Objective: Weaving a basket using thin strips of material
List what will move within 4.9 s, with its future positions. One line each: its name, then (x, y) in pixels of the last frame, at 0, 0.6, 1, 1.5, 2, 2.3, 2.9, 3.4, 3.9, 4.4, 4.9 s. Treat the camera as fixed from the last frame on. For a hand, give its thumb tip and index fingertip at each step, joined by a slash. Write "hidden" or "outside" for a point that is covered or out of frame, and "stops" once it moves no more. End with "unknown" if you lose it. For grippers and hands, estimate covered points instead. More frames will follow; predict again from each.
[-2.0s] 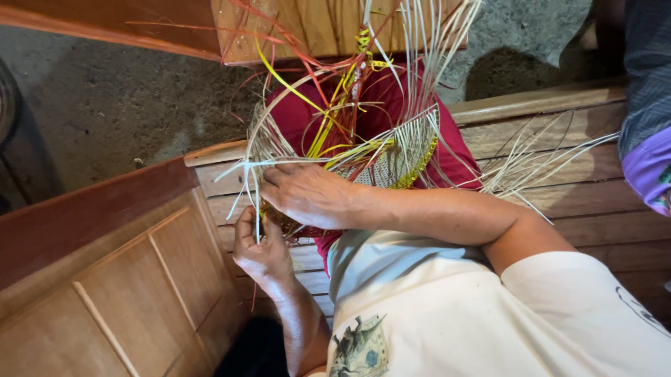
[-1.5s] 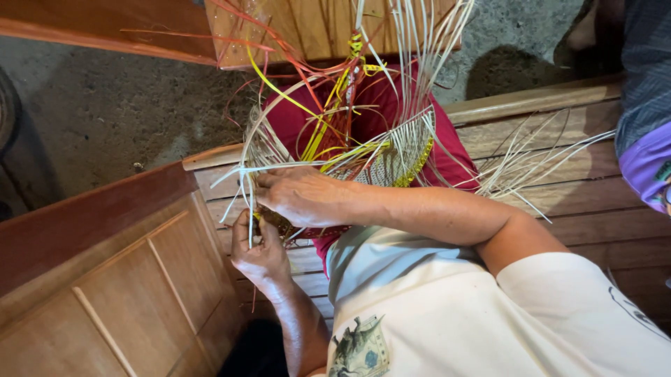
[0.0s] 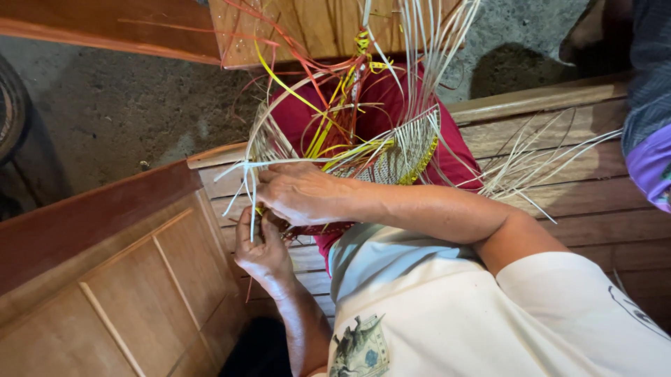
right hand: (271, 206)/(269, 200) (275, 205)/(272, 202) (276, 206)/(279, 203) (272, 216)/(271, 217) (289, 223)/(291, 222) (289, 216)/(294, 217) (276, 195)/(274, 202) (278, 197)/(271, 196) (276, 197)/(270, 200) (274, 205)/(281, 204) (272, 208)/(280, 205)

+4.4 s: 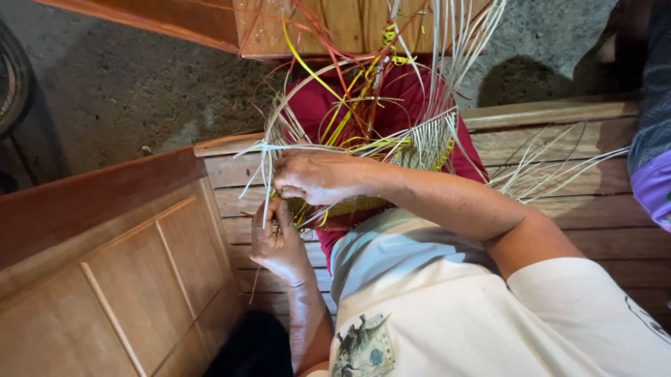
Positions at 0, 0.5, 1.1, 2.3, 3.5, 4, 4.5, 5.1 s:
left hand: (282, 201)/(277, 203) (281, 202)/(278, 203) (265, 218)/(262, 221) (258, 211)/(255, 206) (367, 181)/(369, 166) (387, 162)/(388, 146) (350, 166)/(354, 150) (374, 186)/(364, 162)
right hand: (285, 196)/(292, 195) (283, 199)/(291, 197) (283, 202)/(287, 198) (315, 209)/(302, 195) (451, 123)/(439, 108) (449, 122)/(438, 107) (448, 119)/(437, 106) (444, 124)/(437, 117)

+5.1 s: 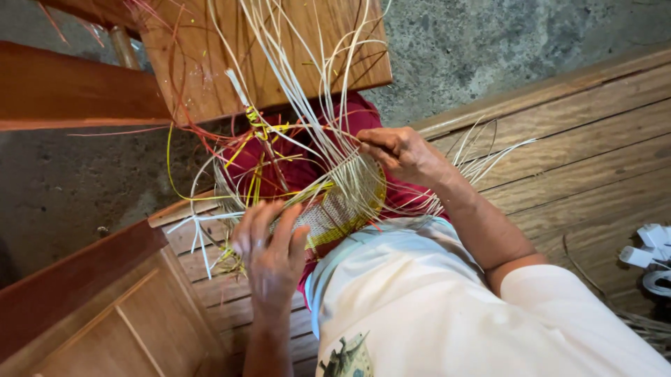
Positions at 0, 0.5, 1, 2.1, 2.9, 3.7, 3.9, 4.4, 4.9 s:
partly woven basket with cream, yellow and red strips: (304, 196) (301, 196) (299, 197) (300, 193) (299, 194) (300, 195) (301, 194) (295, 199) (294, 205)
left hand: (313, 224)/(299, 203) (330, 177)/(323, 174) (322, 177)/(313, 173) (325, 170)/(323, 170) (321, 163)/(317, 164) (311, 183)/(308, 184) (300, 187)/(296, 187) (196, 231)/(197, 216) (230, 251)/(212, 238)
right hand: (366, 151)/(359, 145) (366, 152)/(357, 143) (371, 152)/(356, 146) (367, 144)/(359, 144) (371, 143)/(360, 143) (370, 141)/(359, 139) (371, 141)/(360, 139) (367, 139)/(359, 139) (264, 265)/(223, 255)

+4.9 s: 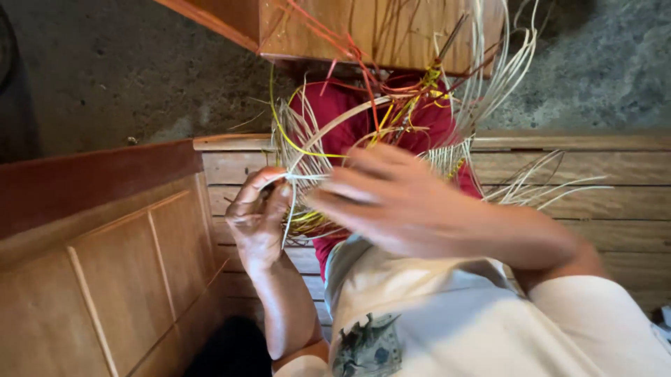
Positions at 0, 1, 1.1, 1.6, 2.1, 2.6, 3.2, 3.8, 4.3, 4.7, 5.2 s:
left hand: (290, 192)/(279, 173) (285, 188)/(279, 168) (283, 184)/(279, 164) (279, 179)/(281, 164) (276, 180)/(279, 166) (280, 182)/(280, 167) (283, 175)/(286, 157) (280, 172)/(280, 158) (277, 166)/(278, 151) (270, 169)/(272, 160) (276, 173)/(279, 163)
right hand: (349, 213)/(316, 189) (307, 178)/(298, 170) (310, 178)/(298, 170) (293, 174)/(290, 170) (292, 181)/(298, 171) (307, 157)/(305, 155) (299, 167)/(294, 162) (294, 175)/(292, 170) (303, 207)/(314, 201) (295, 195)/(310, 189) (302, 172)/(309, 171)

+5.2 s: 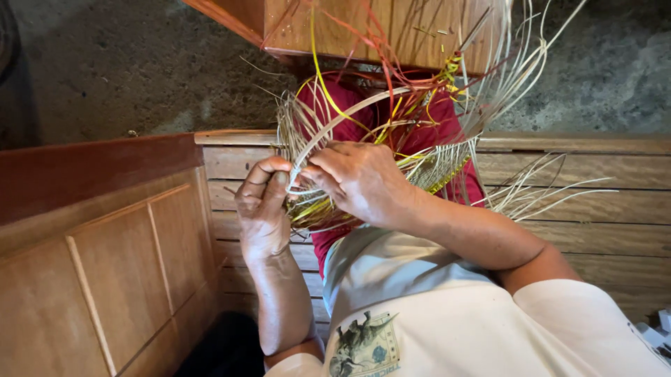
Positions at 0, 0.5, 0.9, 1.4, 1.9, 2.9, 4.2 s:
partly woven basket with cream, yellow and red strips: (375, 165) (376, 166) (376, 166) (376, 166) (381, 167) (390, 166) (392, 166)
left hand: (283, 172)/(285, 163) (281, 174)/(286, 165) (285, 178)/(285, 168) (286, 178)/(291, 165) (287, 175)/(290, 164) (301, 169)/(298, 157) (315, 169)/(304, 152)
right hand: (310, 172)/(316, 171) (311, 182)/(314, 178) (311, 177)/(306, 175) (306, 180)/(308, 178) (313, 178)/(307, 175) (330, 170)/(328, 165) (342, 180)/(322, 150)

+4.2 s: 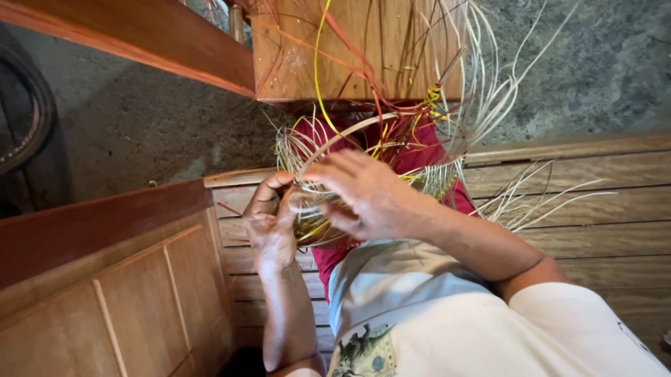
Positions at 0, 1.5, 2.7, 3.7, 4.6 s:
left hand: (302, 190)/(291, 175) (299, 196)/(289, 183) (307, 201)/(305, 190) (307, 200)/(312, 190) (309, 202)/(309, 194)
right hand: (324, 197)/(300, 172) (314, 211)/(326, 203) (326, 205)/(325, 195) (327, 208)/(328, 206) (331, 202)/(327, 199)

